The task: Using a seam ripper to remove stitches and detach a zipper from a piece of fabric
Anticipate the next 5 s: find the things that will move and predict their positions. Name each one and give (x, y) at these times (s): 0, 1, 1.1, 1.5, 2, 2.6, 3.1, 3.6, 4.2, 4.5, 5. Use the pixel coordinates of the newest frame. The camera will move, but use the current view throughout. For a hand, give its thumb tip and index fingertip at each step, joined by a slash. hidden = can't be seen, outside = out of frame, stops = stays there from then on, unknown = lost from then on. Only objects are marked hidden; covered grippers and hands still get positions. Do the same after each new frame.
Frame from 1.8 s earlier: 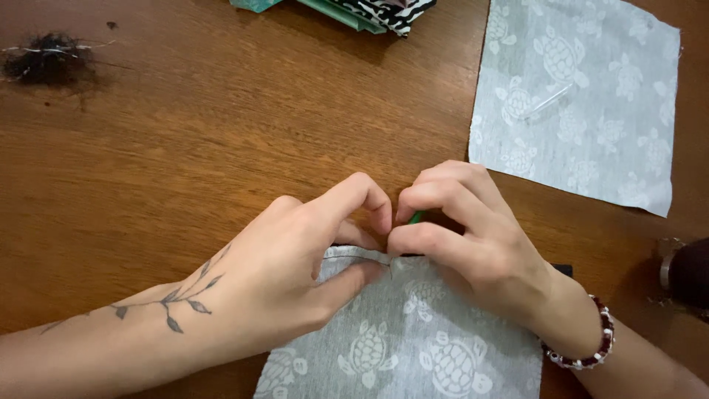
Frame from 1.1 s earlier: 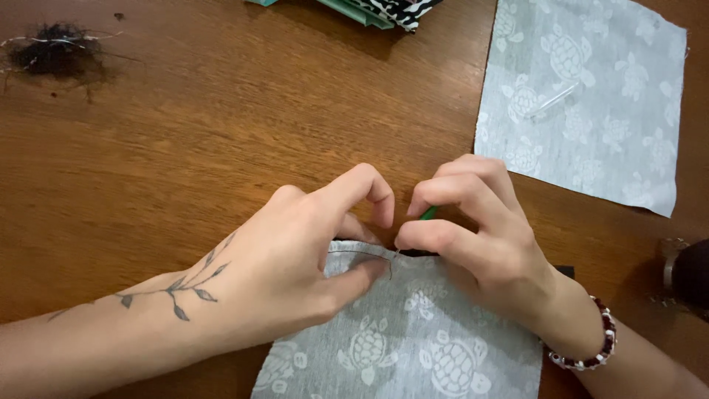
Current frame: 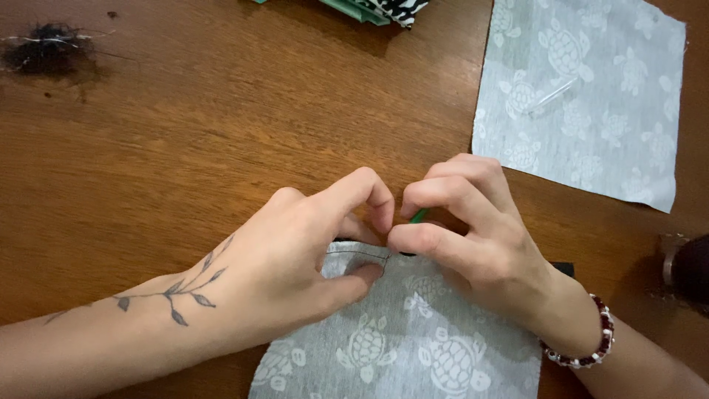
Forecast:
gray turtle-print fabric with black zipper: (397, 330) (399, 332) (398, 327) (404, 332) (407, 334) (399, 323) (432, 311) (457, 348) (445, 323) (442, 328) (438, 336)
left hand: (373, 276)/(376, 233) (376, 267)/(377, 269) (394, 254)/(353, 277) (373, 275)/(349, 291) (381, 258)/(341, 293) (354, 224)/(336, 266) (398, 245)/(402, 246) (416, 284)/(416, 273) (404, 256)/(404, 247) (395, 258)/(408, 253) (378, 284)/(368, 277)
right hand: (417, 229)/(396, 238) (498, 219)/(487, 236) (483, 247)/(475, 243) (418, 277)/(426, 270) (423, 272)/(424, 266) (430, 267)/(443, 276) (474, 367)/(510, 381) (582, 170)/(549, 203) (649, 150)/(584, 111) (540, 208)/(518, 158) (488, 206)/(447, 188)

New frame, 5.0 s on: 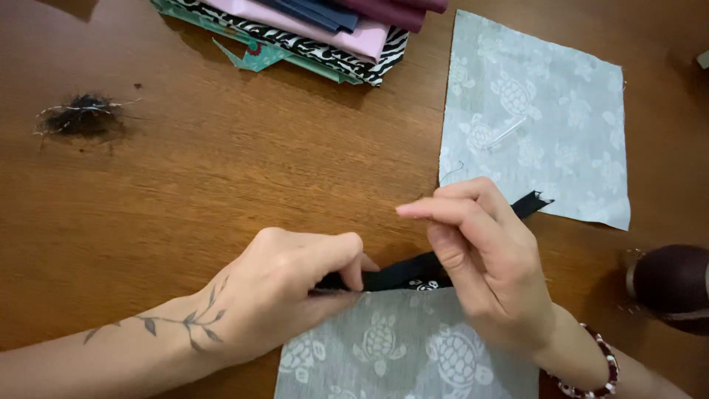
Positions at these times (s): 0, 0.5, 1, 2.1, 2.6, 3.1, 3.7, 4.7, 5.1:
gray turtle-print fabric with black zipper: (408, 341) (401, 348) (404, 354) (394, 356) (407, 347) (397, 348) (398, 342) (380, 356) (364, 346)
green seam ripper: hidden (392, 302) (395, 301) hidden hidden hidden (496, 211) hidden hidden
clump of black thread scraps: (83, 117) (83, 117) (83, 117) (83, 117) (83, 117) (83, 117) (83, 117) (83, 117) (88, 100)
left hand: (356, 299)/(346, 292) (333, 305)/(304, 331) (334, 308)/(315, 331) (358, 303)/(316, 325) (352, 292)/(314, 320) (366, 295)/(310, 307) (337, 272)/(323, 291) (59, 25)/(49, 9) (103, 132)/(122, 111)
right hand: (438, 226)/(406, 213) (410, 291)/(392, 287) (446, 352)/(391, 309) (442, 308)/(391, 313) (440, 264)/(422, 249) (427, 276)/(425, 298) (462, 216)/(460, 227) (426, 249)/(423, 231) (417, 245)/(412, 241)

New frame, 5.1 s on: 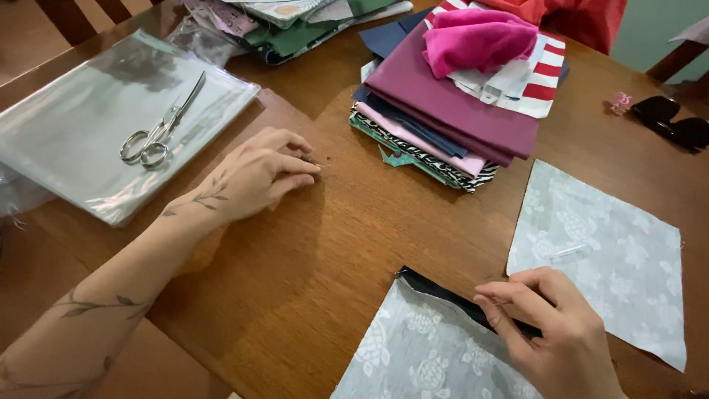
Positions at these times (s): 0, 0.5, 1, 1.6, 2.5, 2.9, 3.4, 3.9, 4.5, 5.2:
gray turtle-print fabric with black zipper: (434, 352) (439, 357) (438, 357) (437, 357) (442, 364) (443, 364) (440, 366) (448, 373) (455, 334) (465, 328)
clump of black thread scraps: (307, 162) (309, 180) (305, 177) (303, 175) (300, 171) (314, 163) (330, 177) (324, 176) stops
left hand: (311, 179)/(321, 171) (321, 163)/(331, 142) (296, 168)/(318, 173) (284, 204)/(293, 200) (304, 196)/(318, 146) (327, 186)/(327, 160) (324, 187)/(336, 170) (428, 294)/(442, 249) (440, 283)/(453, 273) (456, 306)/(464, 279)
right hand: (484, 297)/(481, 292) (477, 306)/(475, 299) (479, 305)/(478, 299) (475, 305)/(474, 298) (516, 303)/(486, 293) (497, 301)/(480, 298) (494, 303)/(478, 298) (528, 298)/(493, 286) (505, 277)/(483, 265) (507, 281)/(484, 283)

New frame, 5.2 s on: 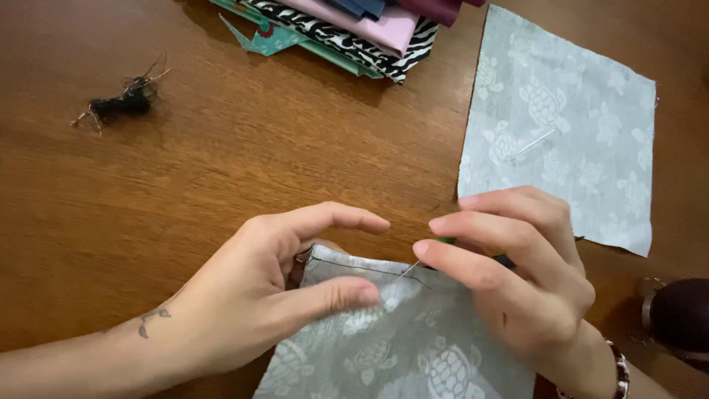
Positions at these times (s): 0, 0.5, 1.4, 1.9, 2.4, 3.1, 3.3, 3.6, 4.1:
gray turtle-print fabric with black zipper: (397, 335) (390, 338) (381, 346) (383, 349) (381, 362) (391, 333) (394, 341) (397, 331) (395, 339)
green seam ripper: (441, 243) (427, 252) (422, 260) (499, 244) (453, 303) (527, 217) (500, 235) (458, 263) (440, 282)
left hand: (381, 296)/(392, 239) (378, 295)/(400, 236) (376, 302)/(404, 237) (367, 287)/(390, 234) (371, 300)/(404, 235) (372, 255)/(353, 297) (380, 287)/(376, 310) (380, 289)/(388, 299) (380, 300)/(385, 316)
right hand: (455, 251)/(420, 249) (431, 250)/(413, 256) (440, 252)/(413, 269) (492, 250)/(525, 251) (396, 307)/(377, 293) (546, 228)/(500, 188) (492, 233)/(455, 232) (464, 271)/(426, 269) (415, 283)/(405, 277)

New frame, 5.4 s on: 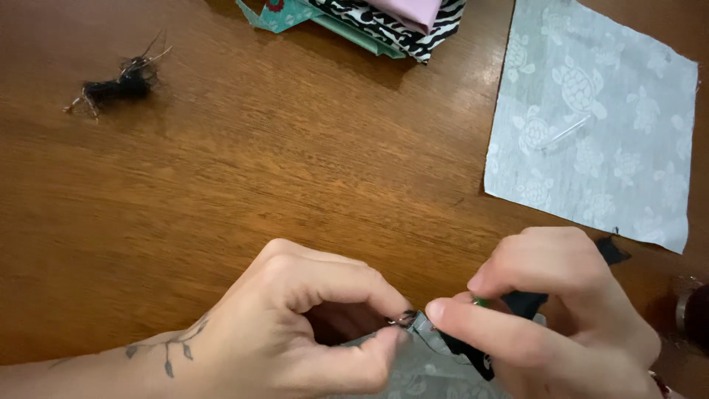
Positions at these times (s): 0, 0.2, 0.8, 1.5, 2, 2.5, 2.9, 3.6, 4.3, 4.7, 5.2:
gray turtle-print fabric with black zipper: (430, 371) (430, 373) (427, 376) (424, 381) (415, 380) (419, 380) (416, 380) (416, 383) stops
green seam ripper: (476, 301) (473, 303) (467, 301) (450, 299) (449, 317) (471, 297) (464, 299) (443, 312) (469, 296) (463, 301) (441, 320)
left hand: (401, 334)/(402, 340) (403, 339)/(407, 340) (405, 338)/(413, 341) (406, 343)/(412, 348) (406, 332)/(409, 343) (403, 342)/(411, 345) (400, 342)/(408, 345) (404, 346)/(410, 351) (406, 341)/(416, 343) (402, 341)/(414, 344) (410, 342)/(420, 344)
right hand: (456, 314)/(431, 308) (442, 312)/(428, 312) (464, 344)/(421, 317) (439, 296)/(420, 312) (467, 284)/(444, 307) (462, 296)/(430, 307) (485, 330)/(423, 313) (437, 308)/(424, 322) (514, 324)/(432, 306) (492, 343)/(421, 315) (437, 317)/(428, 329)

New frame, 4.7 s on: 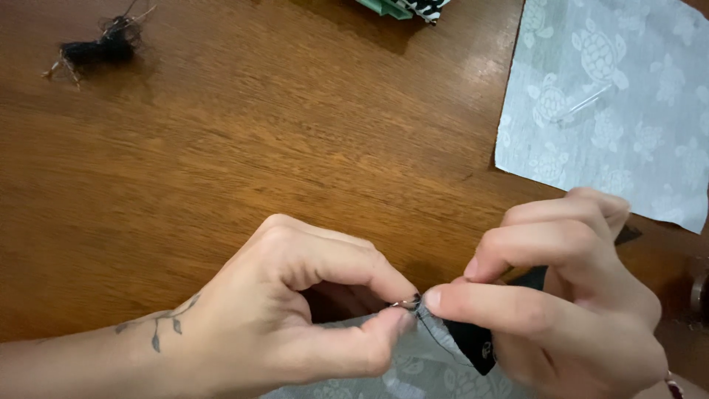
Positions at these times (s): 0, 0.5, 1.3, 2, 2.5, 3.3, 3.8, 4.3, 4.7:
gray turtle-print fabric with black zipper: (419, 368) (415, 370) (415, 369) (414, 366) (415, 366) (411, 366) (413, 369) (410, 348) (427, 345)
green seam ripper: (474, 283) (448, 303) (471, 291) (496, 254) (499, 256) hidden hidden hidden hidden
left hand: (407, 325)/(419, 328) (415, 326)/(426, 328) (411, 325)/(427, 325) (413, 323)/(426, 323) (409, 322)/(425, 319) (413, 320)/(427, 316) (412, 321)/(419, 327) (396, 266)/(401, 271) (407, 283)/(401, 266)
right hand: (507, 328)/(427, 298) (444, 300)/(434, 312) (519, 309)/(438, 289) (471, 247)/(438, 289) (472, 243)/(434, 288) (437, 290)/(436, 304) (433, 297)/(431, 306) (573, 244)/(549, 244) (466, 281)/(452, 245)

